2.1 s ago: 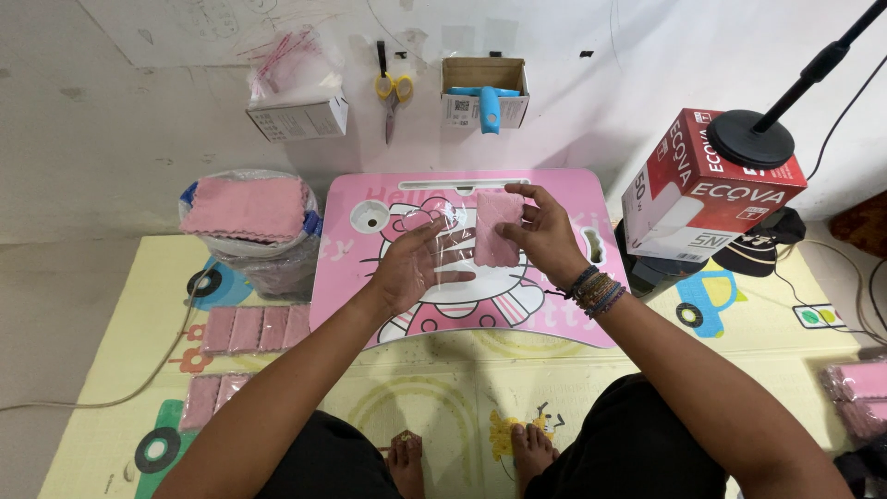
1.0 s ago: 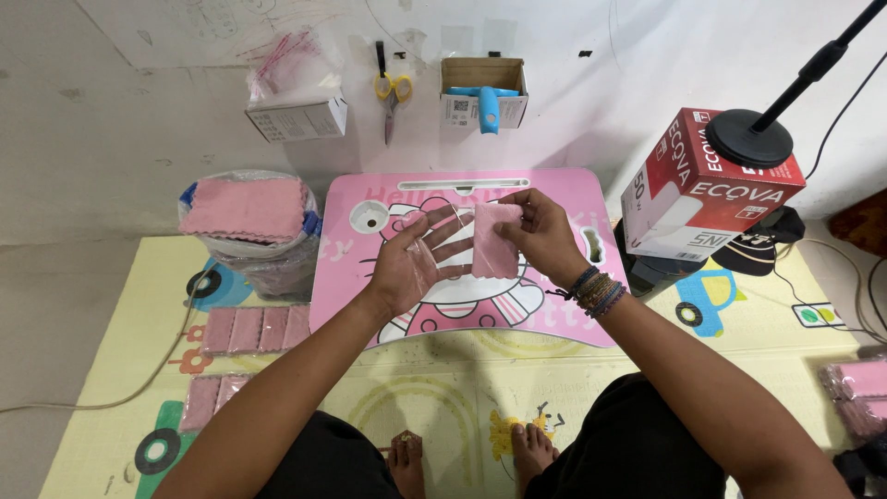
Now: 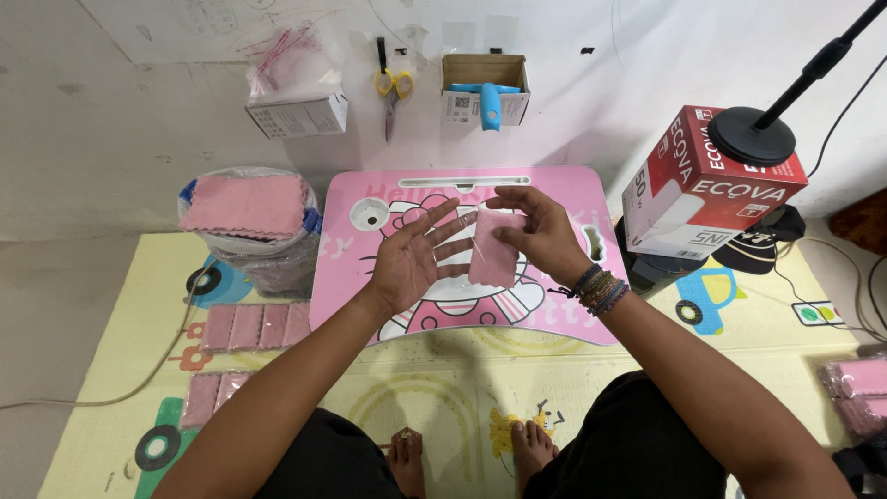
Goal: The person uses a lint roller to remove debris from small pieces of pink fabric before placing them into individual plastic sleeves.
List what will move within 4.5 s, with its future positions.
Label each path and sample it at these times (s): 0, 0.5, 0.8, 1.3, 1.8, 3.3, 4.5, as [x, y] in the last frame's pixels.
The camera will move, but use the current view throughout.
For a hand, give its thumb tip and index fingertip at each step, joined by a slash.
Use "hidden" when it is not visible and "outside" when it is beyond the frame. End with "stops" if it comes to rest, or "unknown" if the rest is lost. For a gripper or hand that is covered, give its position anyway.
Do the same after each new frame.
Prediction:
folded pink cloth: [496, 248] [489, 257] [488, 260] [489, 255] [491, 254] [483, 257] [473, 243]
clear plastic sleeve: [446, 252] [446, 258] [447, 256] [453, 249] [454, 246] [466, 249] [465, 239]
left hand: [426, 214]/[458, 198] [454, 231]/[467, 205] [464, 240]/[468, 211] [467, 236]/[471, 208] [459, 226]/[472, 208] [468, 231]/[464, 220] [467, 234]/[460, 219]
right hand: [497, 236]/[496, 188] [488, 244]/[488, 195] [487, 236]/[490, 192] [483, 226]/[495, 205] [479, 228]/[484, 214] [483, 229]/[487, 204] [487, 235]/[493, 206]

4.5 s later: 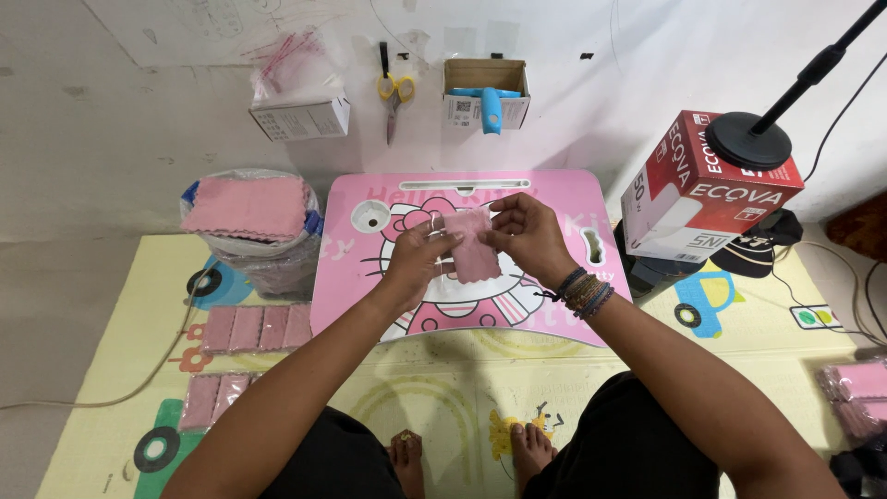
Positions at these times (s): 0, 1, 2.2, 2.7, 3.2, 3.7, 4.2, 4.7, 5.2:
folded pink cloth: [473, 245] [471, 246] [452, 237] [450, 235] [451, 224] [470, 241] stops
clear plastic sleeve: [464, 241] [467, 238] [453, 232] [458, 229] [461, 209] [471, 226] [473, 236] stops
left hand: [466, 235]/[460, 221] [461, 233]/[457, 221] [467, 237]/[461, 232] [463, 233]/[459, 226] [457, 222]/[449, 212] [455, 236]/[457, 226] [457, 227]/[461, 218] [451, 225]/[454, 214] [448, 224]/[452, 220]
right hand: [486, 237]/[492, 209] [489, 213]/[488, 228] [485, 219]/[495, 221] [486, 220]/[498, 212] [483, 229]/[482, 219] [497, 229]/[491, 221] [495, 231]/[490, 223] [486, 230]/[480, 221] [494, 221]/[485, 215]

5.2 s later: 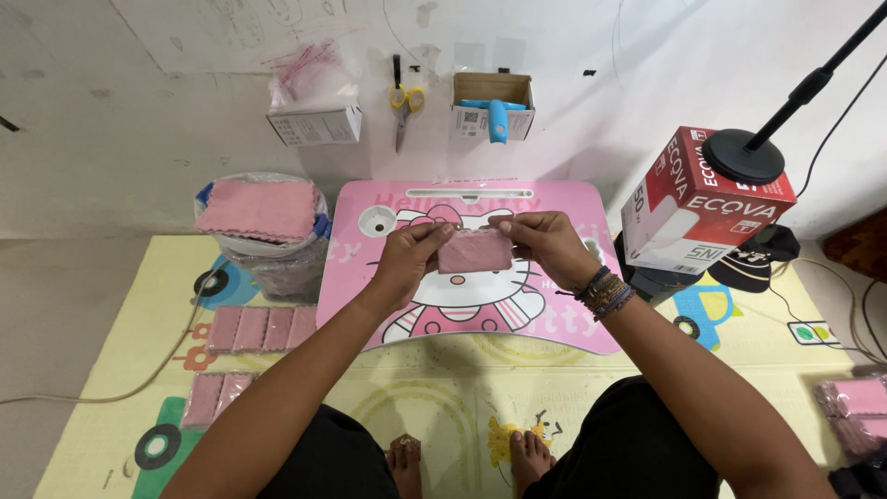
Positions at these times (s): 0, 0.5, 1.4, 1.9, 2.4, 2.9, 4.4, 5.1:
clear plastic sleeve: [475, 241] [481, 241] [486, 250] [492, 250] [489, 254] [490, 256] [486, 246] [489, 244]
left hand: [454, 227]/[457, 224] [467, 232]/[466, 223] [466, 236]/[471, 228] [463, 236]/[468, 223] [456, 238]/[460, 224] [451, 241]/[459, 228] [461, 236]/[449, 209] [463, 244]/[459, 225]
right hand: [498, 225]/[489, 220] [501, 231]/[493, 222] [513, 239]/[501, 226] [523, 239]/[510, 223] [523, 237]/[509, 224] [528, 238]/[513, 228] [515, 245]/[513, 230] [519, 244]/[523, 242]

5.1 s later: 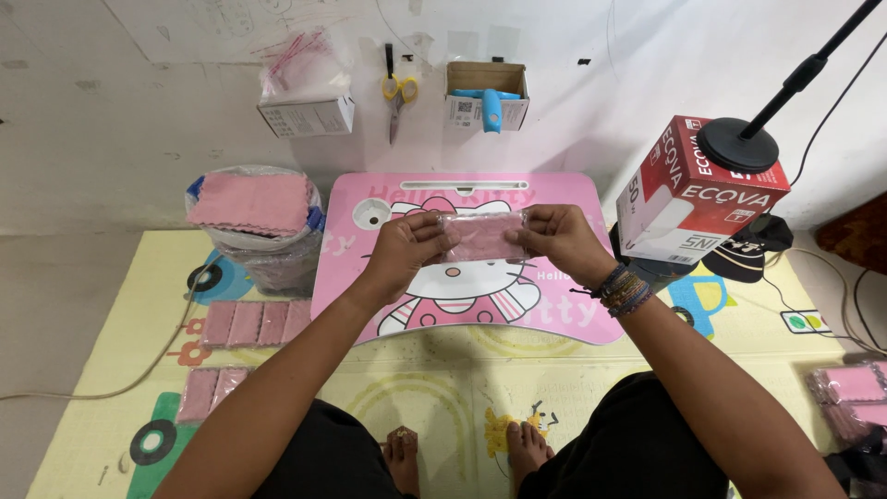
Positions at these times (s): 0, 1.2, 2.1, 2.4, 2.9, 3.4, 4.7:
folded pink cloth: [484, 237] [484, 229] [485, 231] [482, 233] [471, 231] [338, 234] [254, 325]
clear plastic sleeve: [484, 236] [484, 228] [485, 230] [482, 231] [471, 230] [342, 232] [254, 325]
left hand: [457, 236]/[453, 217] [458, 242]/[452, 220] [458, 235]/[448, 213] [452, 236]/[444, 217] [439, 233]/[436, 215] [315, 244]/[305, 228] [255, 341]/[243, 342]
right hand: [513, 236]/[518, 233] [514, 240]/[513, 228] [510, 226]/[519, 189] [508, 231]/[514, 192] [498, 228]/[504, 193] [478, 250]/[479, 221] [359, 320]/[344, 294]

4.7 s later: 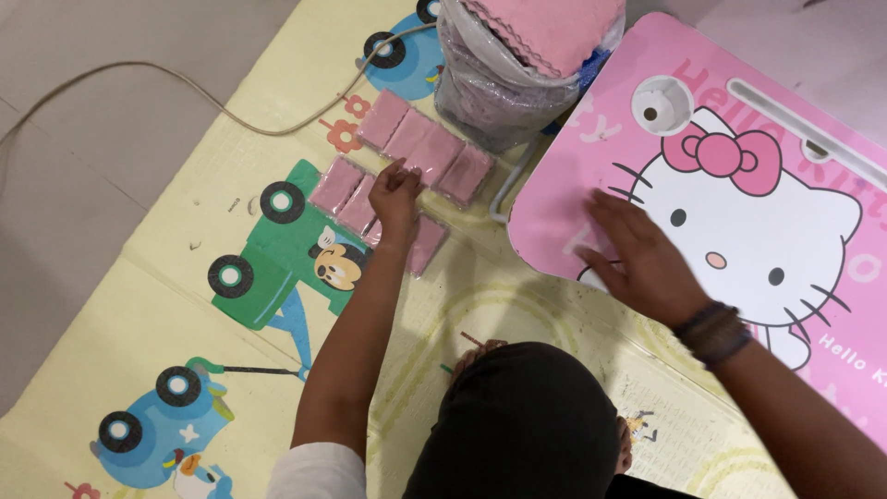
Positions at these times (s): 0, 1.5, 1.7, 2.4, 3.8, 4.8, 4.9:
folded pink cloth: [423, 147] [442, 150] stops
clear plastic sleeve: [423, 147] [442, 150] stops
grey and pink scalloped cloth: [552, 25] [552, 25] [552, 25] outside [588, 69] [704, 291] [699, 288]
left hand: [418, 168]/[404, 160] [472, 183]/[461, 155] [465, 143]/[460, 123] outside [598, 63]/[588, 41] [632, 294]/[650, 273] [626, 297]/[642, 273]
right hand: [580, 251]/[583, 207] [515, 213]/[524, 175] [516, 214]/[527, 177] [522, 214]/[530, 178] [573, 164]/[687, 97] [760, 331]/[752, 314] [737, 336]/[735, 320]

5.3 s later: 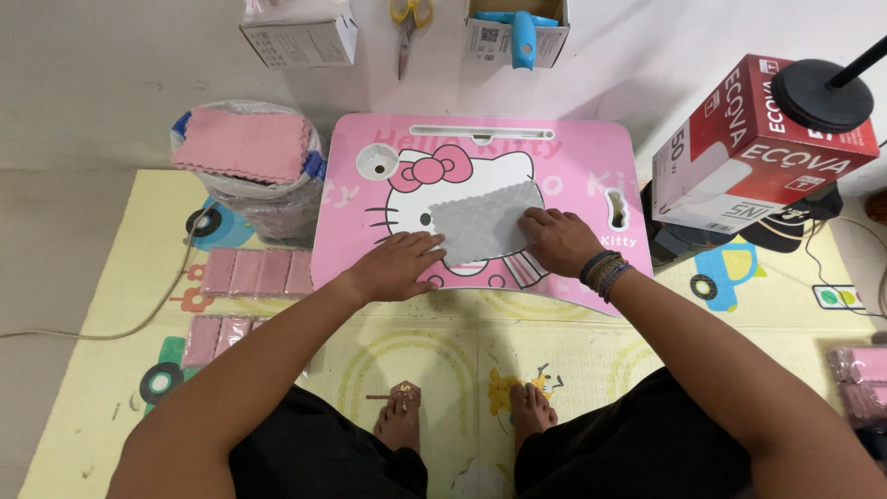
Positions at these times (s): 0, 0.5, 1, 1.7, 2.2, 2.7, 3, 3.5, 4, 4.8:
blue lint roller: [523, 33] [523, 33] [523, 33] [552, 61] [528, 232] [510, 190] [522, 239] [475, 202] [490, 241] [439, 203]
left hand: [437, 288]/[444, 256] [425, 299]/[447, 251] [420, 304]/[445, 252] [414, 301]/[444, 252] [423, 303]/[451, 274] [420, 295]/[449, 275] [422, 299]/[450, 278] [424, 303]/[448, 280] [433, 301]/[441, 284] [402, 275]/[399, 270]
right hand: [532, 247]/[524, 227] [532, 242]/[524, 218] [551, 48]/[517, 77] [556, 130]/[580, 92] [541, 259]/[547, 236] [522, 216]/[526, 192] [533, 265]/[539, 240] [484, 226]/[487, 203] [503, 271]/[506, 246] [452, 230]/[453, 206]

